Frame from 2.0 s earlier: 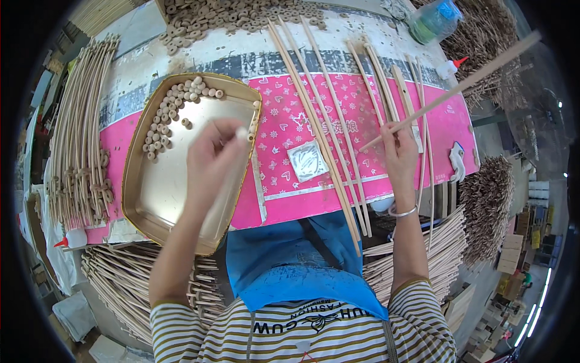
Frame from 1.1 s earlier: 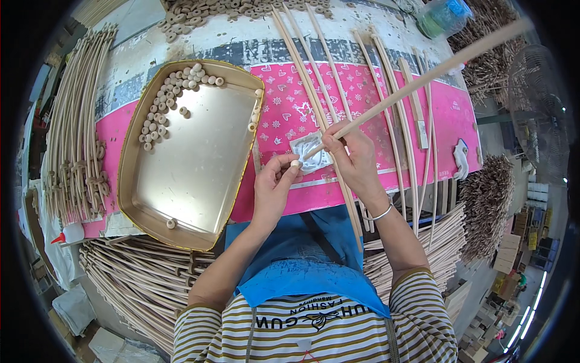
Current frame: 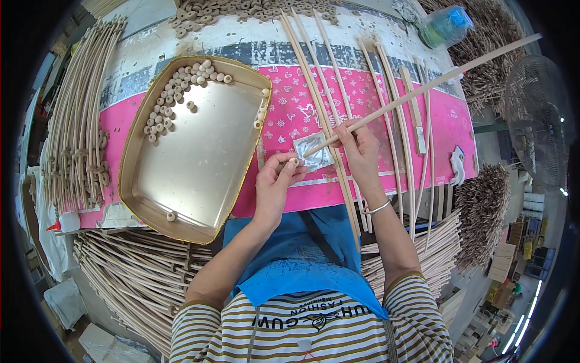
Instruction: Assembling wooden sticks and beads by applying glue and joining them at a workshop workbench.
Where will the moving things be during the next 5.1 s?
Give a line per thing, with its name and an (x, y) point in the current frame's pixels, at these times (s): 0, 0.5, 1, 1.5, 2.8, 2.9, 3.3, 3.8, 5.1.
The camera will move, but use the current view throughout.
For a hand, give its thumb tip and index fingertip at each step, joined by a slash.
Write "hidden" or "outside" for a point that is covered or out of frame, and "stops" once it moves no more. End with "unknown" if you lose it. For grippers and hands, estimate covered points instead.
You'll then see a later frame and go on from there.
long wooden stick: (420, 91) (425, 121) (424, 129) (427, 153) (401, 115) (399, 112) (400, 121) hidden hidden
long wooden stick: (348, 109) (348, 109) (348, 109) (348, 109) (348, 109) (348, 109) (348, 109) (385, 106) (434, 121)
round wooden bead: hidden hidden hidden hidden hidden hidden hidden (220, 84) (299, 164)
left hand: (293, 160)/(298, 156) (294, 159)/(301, 151) (297, 163)/(304, 156) (296, 163)/(300, 156) (315, 105)/(300, 75) (327, 139)/(325, 113) (207, 108)/(210, 98) (228, 83)/(223, 79) (299, 168)/(298, 158)
right hand: (342, 127)/(339, 129) (381, 127)/(370, 130) (374, 136)/(362, 139) (370, 153)/(359, 154) (409, 195)/(404, 190) (415, 170)/(415, 164) (364, 175)/(372, 173) (389, 150)/(385, 147) (360, 135)/(354, 139)

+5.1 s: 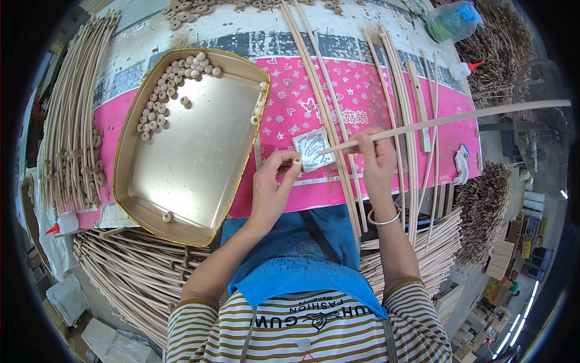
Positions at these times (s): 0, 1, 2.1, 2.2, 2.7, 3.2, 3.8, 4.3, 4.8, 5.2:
long wooden stick: (440, 121) (429, 129) (354, 181) (359, 192) (350, 192) (409, 123) hidden hidden hidden hidden
long wooden stick: (337, 109) (337, 109) (337, 109) (337, 109) (337, 109) (337, 109) (382, 79) (443, 87) (359, 67) (337, 73)
round wooden bead: (297, 162) (310, 159) (272, 125) (272, 124) (281, 102) hidden hidden hidden hidden hidden
round wooden bead: (217, 71) (217, 71) (217, 71) (217, 71) (217, 71) (217, 71) (217, 71) (212, 77) (298, 181) (296, 159)
left hand: (297, 167)/(296, 156) (309, 164)/(311, 153) (288, 127)/(288, 105) (273, 119)/(289, 106) (291, 110)/(293, 80) (315, 186)/(322, 167) (198, 96)/(197, 84) (218, 78)/(214, 76) (299, 183)/(300, 177) (296, 161)/(296, 155)
right hand: (361, 133)/(355, 137) (373, 135)/(361, 140) (398, 222)/(402, 209) (395, 224)/(395, 217) (382, 226)/(374, 224) (410, 137)/(417, 125) (390, 140)/(385, 133) (376, 123)/(374, 123) (314, 117)/(317, 118) (313, 132)/(316, 131)

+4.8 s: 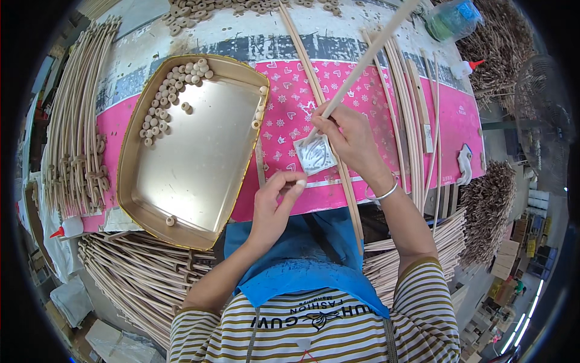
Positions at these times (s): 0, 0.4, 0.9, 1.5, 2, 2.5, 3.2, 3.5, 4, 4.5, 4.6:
long wooden stick: (361, 68) (339, 75) (423, 90) (444, 109) (429, 117) (418, 118) (469, 184) (450, 226) (401, 248) (384, 253) (380, 251)
round wooden bead: (301, 183) (299, 162) (301, 159) (295, 157) (291, 155) (301, 158) (310, 149) (351, 154) (339, 125) (328, 115) (330, 113)
left hand: (301, 186)/(303, 180) (298, 164)/(299, 158) (294, 157)/(302, 151) (289, 156)/(297, 150) (286, 154)/(293, 147) (294, 157)/(302, 151) (304, 147)/(307, 136) (348, 150)/(353, 138) (345, 115)/(352, 102) (325, 89)/(339, 96) (330, 88)/(344, 94)
right hand: (316, 120)/(319, 121) (315, 135)/(318, 133) (368, 117)/(357, 123) (362, 131)/(358, 133) (372, 130)/(360, 135) (371, 127)/(357, 132) (377, 167)/(371, 159) (402, 189)/(394, 178) (408, 266)/(427, 258) (393, 277)/(397, 268) (390, 278)/(388, 268)

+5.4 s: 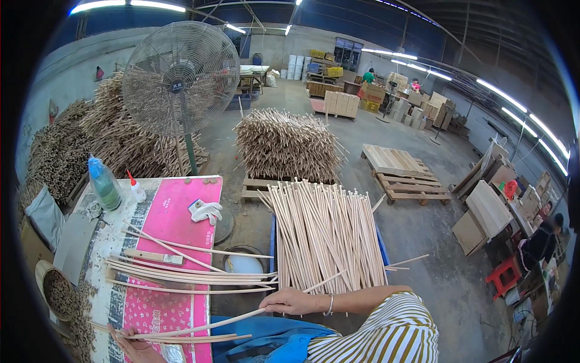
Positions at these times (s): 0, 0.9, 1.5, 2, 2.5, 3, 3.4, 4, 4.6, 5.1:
long wooden stick: (245, 316) (207, 320) (159, 269) hidden hidden hidden hidden hidden hidden hidden
long wooden stick: (169, 338) (169, 338) (169, 338) (162, 336) (126, 321) (138, 235) (140, 260) (158, 269) (152, 284) (153, 283)
round wooden bead: hidden hidden hidden hidden hidden outside outside outside (170, 355) (174, 358)
left hand: (117, 337)/(122, 327) (127, 362)/(114, 354) outside outside outside outside outside outside (171, 359)/(167, 353) (175, 361)/(170, 355)
right hand: (267, 310)/(262, 309) (253, 307)/(249, 311) (193, 267)/(187, 262) (215, 335)/(214, 323) (204, 322)/(206, 319) (165, 314)/(165, 311) (168, 338)/(168, 336) (168, 342)/(169, 341) (155, 322)/(158, 327) (158, 330)/(161, 333)

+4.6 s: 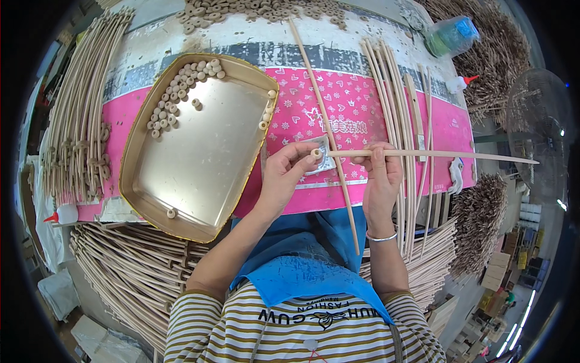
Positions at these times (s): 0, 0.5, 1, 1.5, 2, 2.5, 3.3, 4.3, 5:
long wooden stick: (430, 153) (429, 153) (429, 187) (369, 190) (359, 214) (399, 138) hidden hidden hidden
long wooden stick: (330, 130) (330, 130) (330, 130) (330, 130) (330, 130) (330, 130) (433, 95) (325, 80) (438, 99)
round wooden bead: (316, 153) (314, 160) (318, 164) (261, 145) (273, 119) hidden hidden hidden hidden
left hand: (312, 156)/(316, 147) (312, 164)/(316, 154) (316, 168)/(320, 155) (272, 143)/(278, 131) (274, 109)/(287, 105) (278, 162)/(285, 143) (304, 178)/(298, 135) (305, 180)/(297, 138) (255, 162)/(249, 128)
right hand: (379, 148)/(369, 149) (367, 151)/(359, 152) (367, 169)/(360, 167) (399, 221)/(410, 209) (382, 237)/(377, 232) (381, 186)/(386, 185) (353, 134)/(351, 132) (311, 137)/(312, 137) (377, 124)/(369, 125)

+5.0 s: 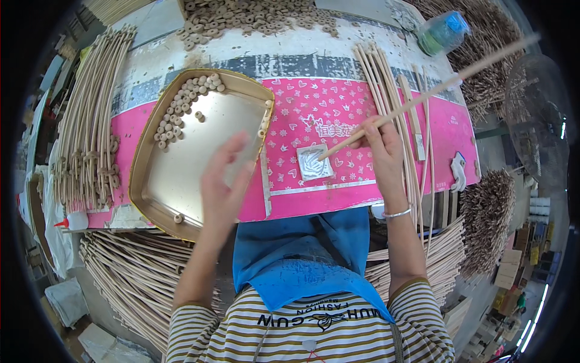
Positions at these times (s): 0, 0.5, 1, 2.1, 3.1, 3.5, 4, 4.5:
long wooden stick: (428, 94) (439, 157) (435, 170) (435, 168) (424, 243) (405, 267) (445, 212) (424, 195)
round wooden bead: (199, 115) (199, 115) (199, 115) (199, 115) (302, 177) (303, 176) (295, 175) (315, 175)
left hand: (253, 166)/(246, 135) (296, 193)/(295, 162) (302, 190)/(296, 155) (192, 121)/(191, 107) (304, 191)/(302, 182) (302, 190)/(301, 180) (297, 178)/(297, 171) (316, 181)/(316, 168)
right hand: (368, 123)/(362, 126) (359, 164)/(357, 163) (359, 162)/(354, 161) (356, 167)/(352, 167) (330, 190)/(334, 186) (323, 192)/(330, 187) (383, 182)/(378, 175) (398, 186)/(389, 180)

